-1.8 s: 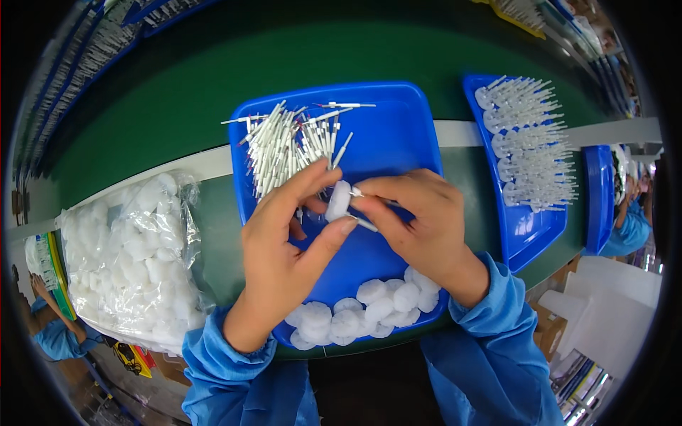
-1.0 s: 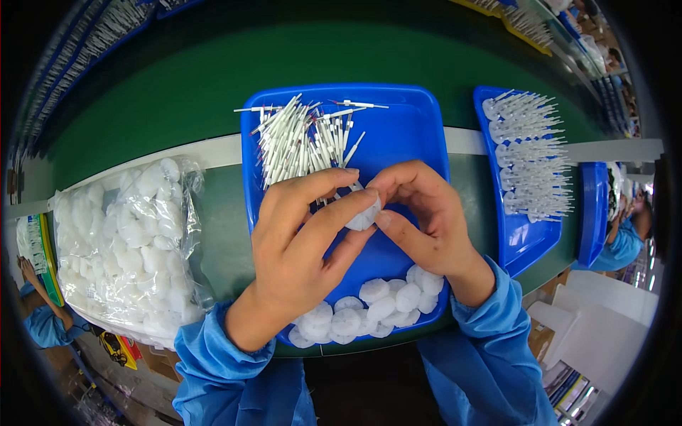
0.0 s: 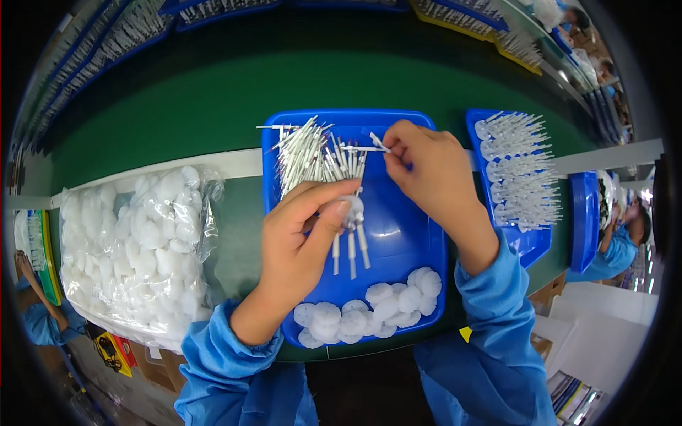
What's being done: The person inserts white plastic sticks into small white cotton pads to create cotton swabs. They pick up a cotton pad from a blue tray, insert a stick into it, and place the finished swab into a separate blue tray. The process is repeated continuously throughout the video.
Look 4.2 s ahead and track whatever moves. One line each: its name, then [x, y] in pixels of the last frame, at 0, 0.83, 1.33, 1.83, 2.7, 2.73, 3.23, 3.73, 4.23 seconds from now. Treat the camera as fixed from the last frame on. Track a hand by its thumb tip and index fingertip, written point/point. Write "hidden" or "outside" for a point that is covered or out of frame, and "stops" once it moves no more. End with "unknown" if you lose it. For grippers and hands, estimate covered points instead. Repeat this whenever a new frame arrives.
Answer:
white perforated round disc: [351, 209] [348, 195] [354, 199] [360, 213] [374, 220] [373, 220] [377, 224] [360, 207] [351, 204]
thin white stick: [379, 144] [379, 210] [379, 212] [372, 211] hidden hidden hidden hidden hidden
thin white stick: hidden [371, 155] [371, 155] [371, 155] [371, 155] [371, 155] [371, 155] [366, 149] [388, 211]
left hand: [345, 206]/[354, 177] [341, 209]/[353, 177] [346, 214]/[359, 188] [354, 229]/[361, 202] [365, 236]/[377, 205] [365, 235]/[377, 205] [365, 234]/[382, 206] [355, 221]/[367, 188] [339, 224]/[361, 182]
right hand: [395, 157]/[396, 151] [386, 223]/[378, 206] [378, 224]/[380, 212] [375, 218]/[381, 210] [387, 227]/[384, 196] [388, 228]/[385, 196] [386, 223]/[391, 204] [374, 158]/[374, 143] [389, 220]/[385, 205]

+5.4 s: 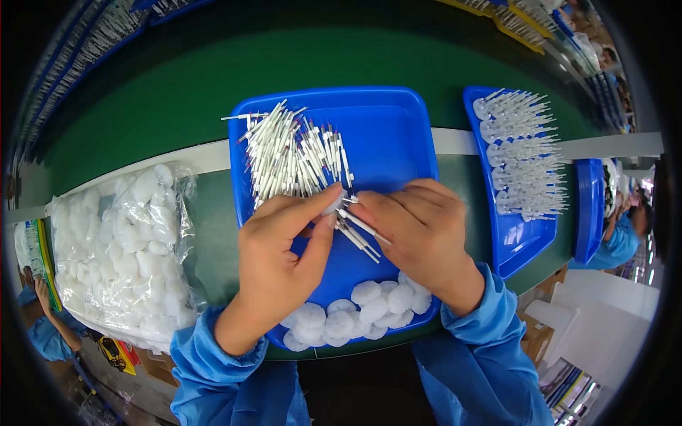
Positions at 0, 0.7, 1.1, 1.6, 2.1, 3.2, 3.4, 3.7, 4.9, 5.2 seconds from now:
white perforated round disc: [335, 201] [335, 213] [347, 216] [348, 215] [356, 231] [506, 239] [518, 224] [519, 217] stops
white perforated round disc: hidden hidden hidden hidden hidden hidden hidden hidden [321, 214] [317, 194]
left hand: [328, 221]/[338, 188] [343, 231]/[341, 187] [350, 234]/[353, 189] [346, 230]/[350, 186] [322, 248]/[344, 185] [303, 269]/[315, 252] [303, 268]/[315, 252] [308, 276]/[315, 257] [316, 223]/[312, 193] [315, 207]/[312, 170]
right hand: [363, 212]/[366, 201] [369, 215]/[366, 183] [365, 217]/[365, 200] [358, 221]/[364, 199] [382, 239]/[376, 227] [497, 250]/[506, 245] [514, 242]/[518, 238] [510, 244]/[514, 241] [353, 201]/[350, 184] [352, 206]/[347, 193]

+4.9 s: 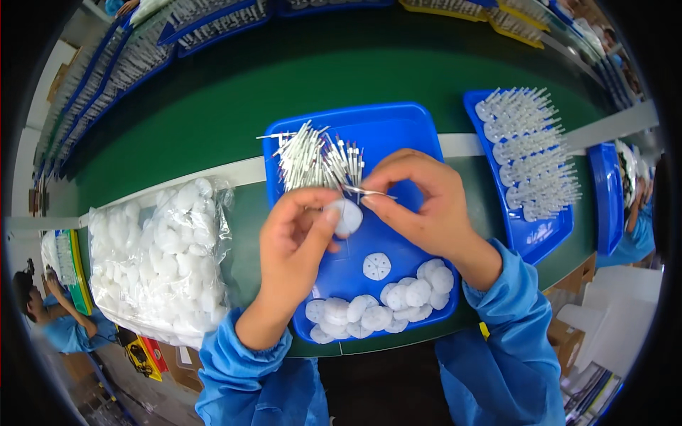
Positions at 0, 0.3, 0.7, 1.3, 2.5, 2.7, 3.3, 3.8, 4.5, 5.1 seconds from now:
white perforated round disc: [343, 216] [339, 199] [328, 196] [340, 200] [350, 215] [355, 218] [309, 208] [321, 197] [329, 197] [344, 209]
thin white stick: [370, 193] [369, 203] [360, 202] [359, 192] hidden hidden [334, 235] [341, 223] [365, 220] [364, 228]
thin white stick: hidden hidden hidden hidden hidden hidden hidden [368, 181] [368, 206] [364, 206]
left hand: [339, 224]/[334, 199] [338, 211]/[333, 179] [334, 210]/[331, 178] [340, 216]/[340, 179] [353, 234]/[349, 193] [354, 238]/[355, 196] [314, 222]/[320, 191] [325, 200]/[323, 167] [335, 210]/[332, 179] [335, 219]/[345, 190]
right hand: [369, 202]/[364, 186] [370, 209]/[364, 196] [367, 211]/[361, 200] [362, 202]/[367, 192] [370, 226]/[363, 201] [371, 224]/[369, 204] [377, 200]/[373, 185] [384, 191]/[370, 176] [370, 219]/[365, 201] [358, 220]/[359, 208]

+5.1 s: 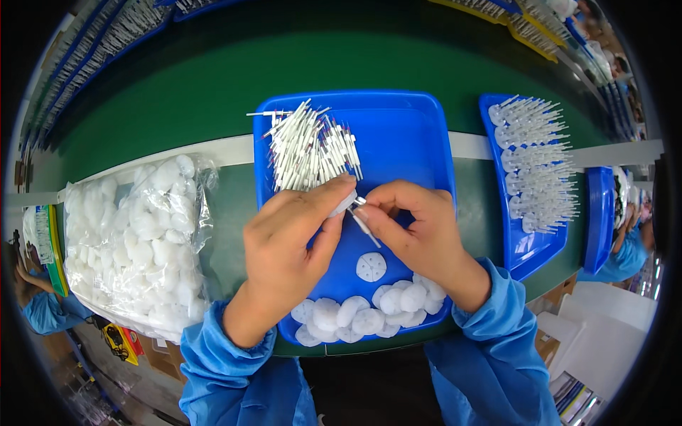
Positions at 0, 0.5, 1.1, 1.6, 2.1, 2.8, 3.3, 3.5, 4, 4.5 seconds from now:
white perforated round disc: [343, 203] [344, 208] [352, 206] [358, 215] [369, 222] [317, 189] [330, 190] [332, 190] [349, 200] [347, 200]
thin white stick: [363, 227] hidden hidden hidden hidden [343, 235] [352, 233] [352, 231] [364, 236] [371, 225]
thin white stick: [364, 201] [360, 198] hidden hidden hidden [351, 224] [366, 224] [367, 220] hidden hidden
thin white stick: hidden hidden hidden hidden hidden [358, 153] [367, 202] [367, 199] [366, 197] [374, 197]
left hand: [331, 213]/[348, 182] [342, 223]/[346, 186] [349, 225]/[356, 185] [357, 225]/[367, 194] [358, 230]/[374, 200] [324, 197]/[326, 162] [334, 205]/[333, 167] [333, 206]/[337, 171] [338, 211]/[351, 180] [352, 222]/[343, 181]
right hand: [356, 216]/[359, 202] [355, 209]/[362, 199] [367, 214]/[367, 183] [367, 221]/[370, 187] [378, 202]/[381, 197] [373, 163]/[369, 150] [372, 210]/[366, 195] [372, 214]/[367, 197] [363, 209]/[371, 202] [367, 203]/[373, 193]

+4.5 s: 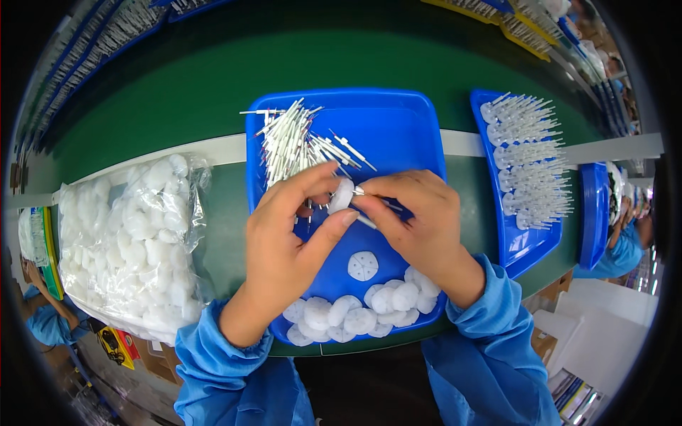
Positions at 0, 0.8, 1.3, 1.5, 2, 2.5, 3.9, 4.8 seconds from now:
white perforated round disc: [341, 197] [358, 213] [326, 202] [331, 195] [330, 194] [335, 188] [346, 201] [359, 217]
thin white stick: [365, 222] [342, 243] [324, 259] [326, 252] hidden hidden hidden hidden
thin white stick: [368, 194] [356, 219] [347, 239] [350, 232] hidden hidden hidden hidden
thin white stick: hidden hidden [345, 143] [374, 160] [371, 212] [367, 199] [368, 199] hidden
left hand: [346, 219]/[337, 178] [354, 230]/[361, 191] [326, 206]/[341, 181] [323, 197]/[340, 171] [325, 204]/[334, 171] [328, 207]/[337, 173] [349, 222]/[347, 184] [356, 235]/[362, 200]
right hand: [361, 200]/[367, 190] [369, 211]/[371, 192] [366, 150]/[371, 146] [377, 163]/[382, 158] [370, 219]/[366, 206] [369, 215]/[370, 201] [364, 211]/[371, 201] [369, 225]/[367, 193]

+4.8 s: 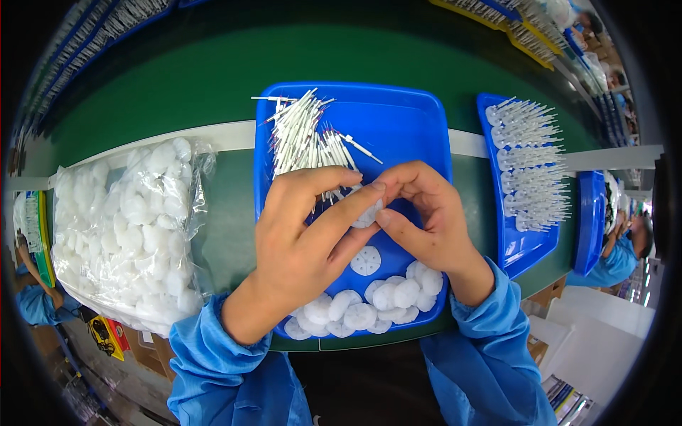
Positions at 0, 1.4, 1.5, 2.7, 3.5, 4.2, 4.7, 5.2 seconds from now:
white perforated round disc: [365, 210] [347, 186] [347, 185] [347, 188] [348, 194] [368, 211] [369, 212] [371, 223]
thin white stick: [362, 148] [383, 200] [384, 199] [373, 187] [377, 192] hidden hidden hidden
left hand: [361, 228]/[371, 192] [333, 201]/[347, 168] [331, 201]/[345, 168] [339, 206]/[346, 173] [354, 215]/[346, 172] [360, 225]/[381, 186] [352, 226]/[379, 178] [336, 232]/[366, 200]
right hand: [375, 218]/[375, 186] [382, 206]/[379, 194] [382, 207]/[380, 195] [375, 198]/[383, 192] [383, 199]/[384, 180] [380, 215]/[383, 193] [376, 212]/[380, 191] [391, 232]/[391, 218]

